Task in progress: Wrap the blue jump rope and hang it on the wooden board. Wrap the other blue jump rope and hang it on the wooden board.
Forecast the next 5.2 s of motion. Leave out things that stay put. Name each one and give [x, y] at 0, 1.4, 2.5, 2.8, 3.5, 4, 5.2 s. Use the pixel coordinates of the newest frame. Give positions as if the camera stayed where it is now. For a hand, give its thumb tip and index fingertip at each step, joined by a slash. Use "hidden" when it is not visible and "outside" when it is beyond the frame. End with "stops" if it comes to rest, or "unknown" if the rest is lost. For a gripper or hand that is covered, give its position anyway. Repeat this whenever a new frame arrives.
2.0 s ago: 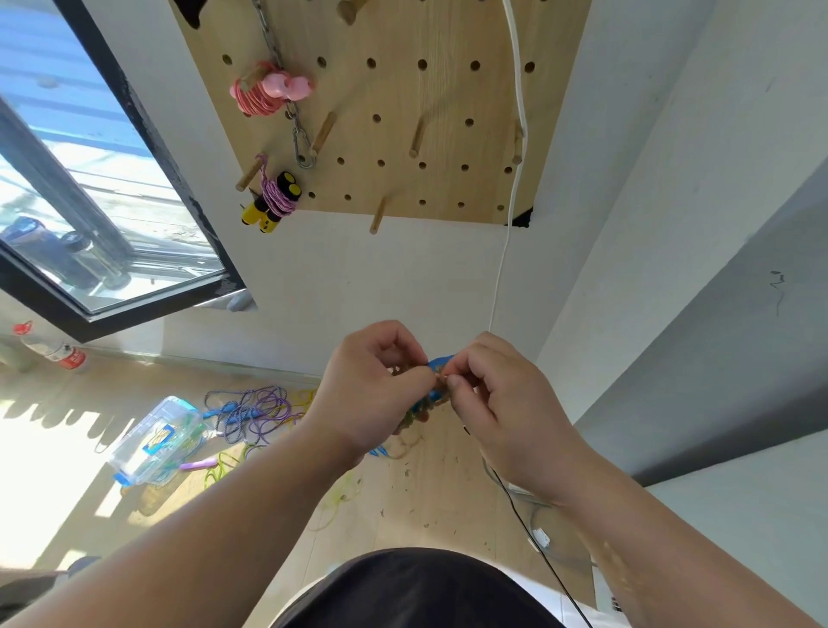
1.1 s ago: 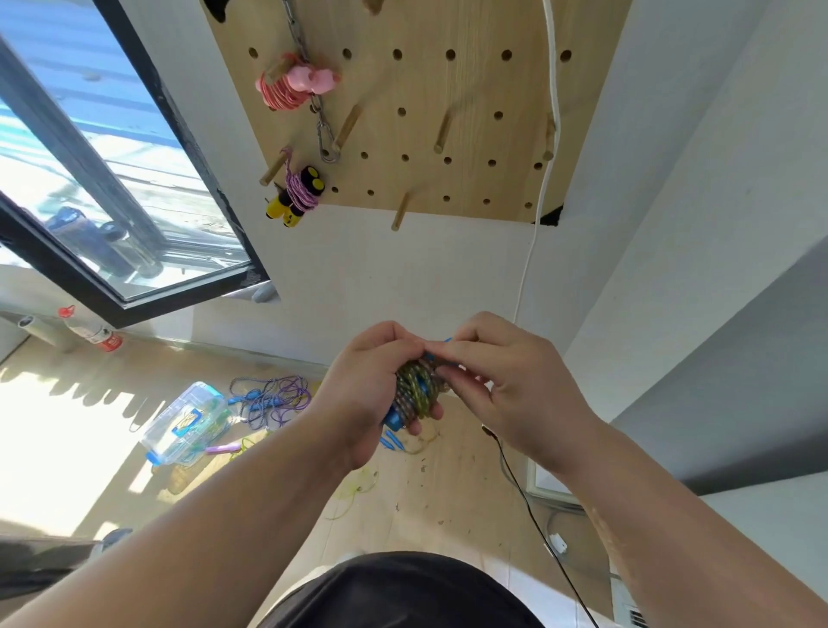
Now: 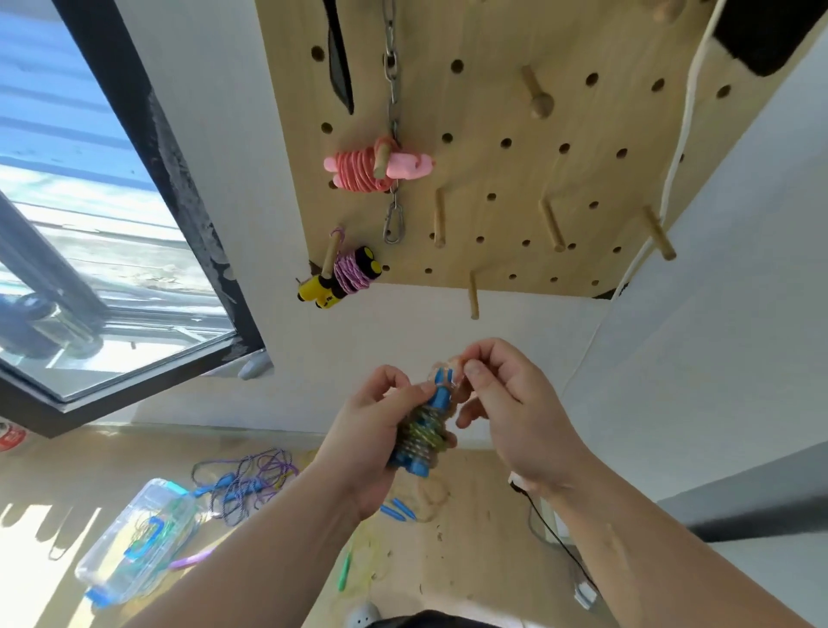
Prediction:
blue-handled jump rope: [423, 430] [439, 297] [441, 239] [442, 239] [416, 226] [429, 247] [429, 247]
left hand: [431, 389]/[411, 399] [432, 253]/[432, 264] [427, 213]/[425, 212] [426, 213]/[418, 212] [436, 225]/[412, 219] [428, 248]/[410, 243] [378, 514]/[371, 499]
right hand: [471, 362]/[456, 371] [444, 251]/[440, 256] [449, 214]/[450, 216] [440, 234]/[444, 227] [431, 235]/[431, 226] [457, 249]/[452, 244] [411, 509]/[417, 504]

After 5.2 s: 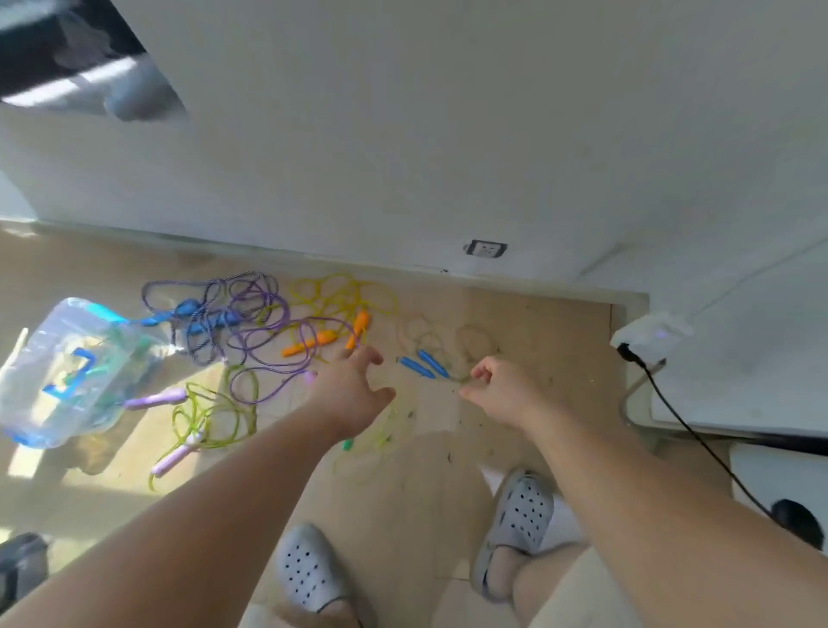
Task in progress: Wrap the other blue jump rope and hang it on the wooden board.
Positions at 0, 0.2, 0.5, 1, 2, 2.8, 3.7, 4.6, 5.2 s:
blue-handled jump rope: [431, 360] [431, 360] [431, 360] [433, 363] [407, 398] hidden hidden hidden hidden
left hand: [395, 391]/[382, 363] [409, 394]/[403, 364] [402, 385]/[418, 368] [410, 393]/[438, 366] [411, 406]/[395, 391] unknown
right hand: [457, 386]/[467, 376] [452, 390]/[458, 392] [451, 406]/[452, 390] [447, 423]/[446, 395] [490, 546]/[459, 423] unknown

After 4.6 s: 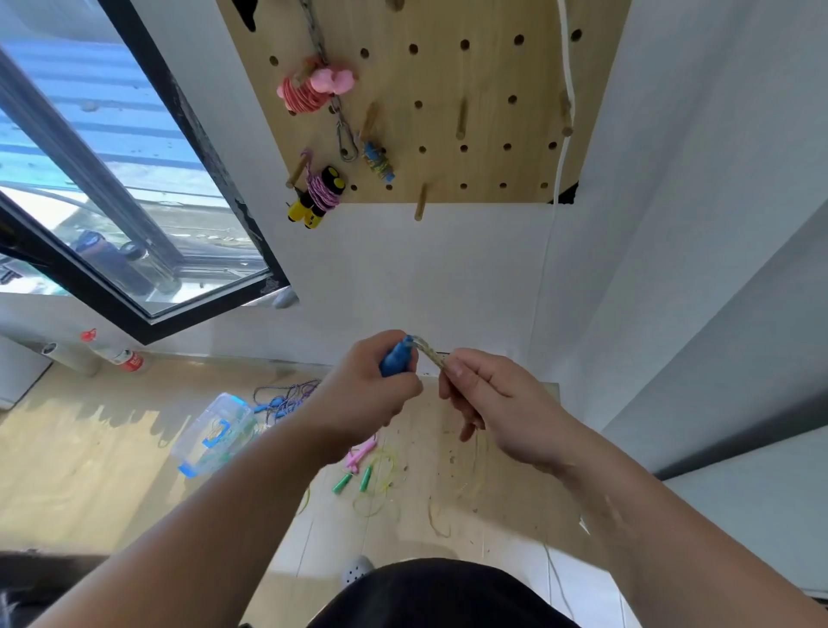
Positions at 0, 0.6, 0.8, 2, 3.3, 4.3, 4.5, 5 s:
blue-handled jump rope: [399, 357] [392, 366] [397, 370] [391, 368] [316, 330] [327, 374] [336, 359] [345, 316]
left hand: [417, 384]/[408, 376] [388, 312]/[414, 329] [384, 312]/[411, 332] [381, 359]/[369, 341] [312, 328]/[308, 331] [333, 379]/[314, 360] [342, 359]/[326, 354] [352, 316]/[335, 313]
right hand: [448, 361]/[445, 400] [420, 355]/[428, 341] [422, 362]/[406, 354] [401, 368]/[397, 356] [354, 325]/[360, 330] [354, 351]/[357, 351] [348, 331]/[355, 339] [368, 306]/[354, 299]

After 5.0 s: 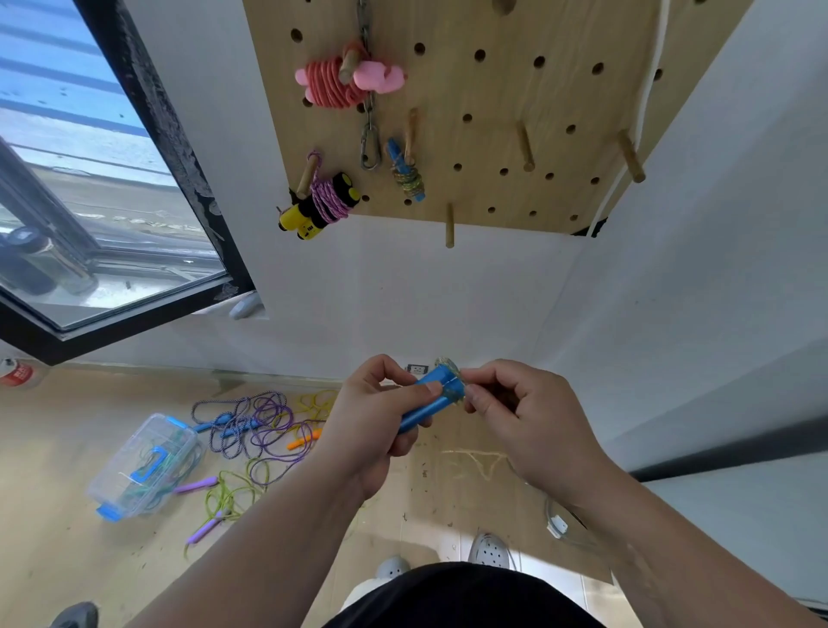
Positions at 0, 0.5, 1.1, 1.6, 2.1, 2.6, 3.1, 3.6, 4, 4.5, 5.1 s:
blue-handled jump rope: [431, 395] [432, 374] [439, 419] [423, 422] [413, 368] [422, 361] [437, 383] [438, 428] [420, 358] [447, 355] [452, 447]
left hand: [433, 391]/[411, 388] [436, 375]/[403, 384] [445, 419]/[414, 402] [429, 429]/[403, 419] [409, 362]/[382, 376] [415, 355]/[408, 361] [440, 380]/[416, 384] [437, 425]/[423, 423] [407, 356]/[384, 366] [433, 353]/[436, 358] [447, 435]/[440, 432]
right hand: [467, 388]/[451, 379] [473, 391]/[456, 378] [462, 412]/[464, 434] [434, 389]/[442, 406] [458, 385]/[451, 390] [472, 397]/[480, 400] [463, 395]/[467, 414] [441, 400]/[443, 406] [450, 386]/[461, 396] [486, 380]/[470, 406] [457, 413]/[461, 413]

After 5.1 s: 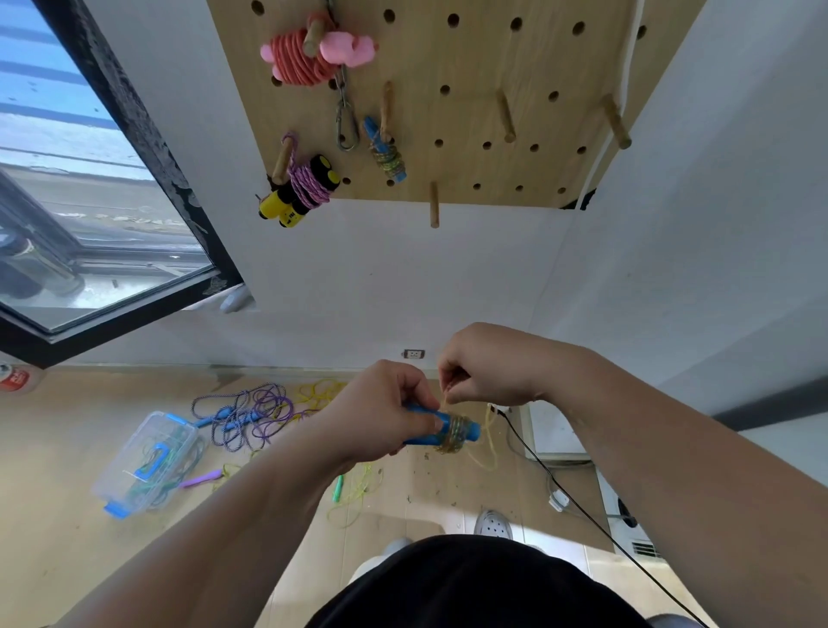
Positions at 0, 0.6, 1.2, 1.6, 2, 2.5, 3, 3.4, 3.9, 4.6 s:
blue-handled jump rope: [441, 429] [418, 346] [442, 348] [446, 419] [418, 364] [434, 321] [479, 410] [450, 387] [454, 346] [497, 425]
left hand: [436, 417]/[428, 414] [401, 340]/[391, 347] [426, 343]/[407, 352] [439, 411]/[419, 409] [415, 350]/[400, 360] [414, 322]/[419, 324] [462, 400]/[440, 390] [440, 379]/[423, 377] [435, 345]/[427, 349] [477, 417]/[466, 406]
right hand: [445, 395]/[449, 395] [445, 362]/[447, 373] [465, 371]/[458, 389] [445, 380]/[448, 383] [432, 361]/[425, 365] [460, 356]/[459, 358] [493, 389]/[499, 402] [454, 360]/[448, 370] [469, 378]/[472, 387] [502, 412]/[510, 422]

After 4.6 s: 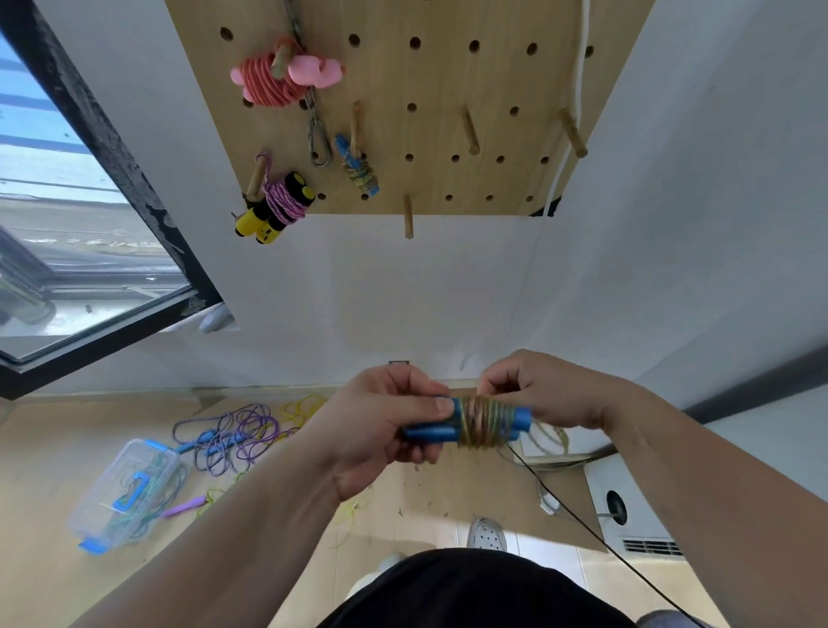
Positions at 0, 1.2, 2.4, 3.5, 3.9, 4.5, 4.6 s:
blue-handled jump rope: [472, 422] [429, 335] [418, 381] [420, 378] [426, 411] [431, 420] [424, 420]
left hand: [451, 414]/[441, 404] [400, 341]/[406, 343] [409, 375]/[398, 379] [426, 381]/[432, 368] [417, 392]/[419, 419] [414, 408]/[414, 384] [418, 412]/[418, 376]
right hand: [478, 410]/[486, 419] [463, 387]/[464, 393] [420, 380]/[416, 355] [441, 394]/[434, 388] [423, 408]/[442, 420] [413, 400]/[433, 393] [416, 401]/[432, 391]

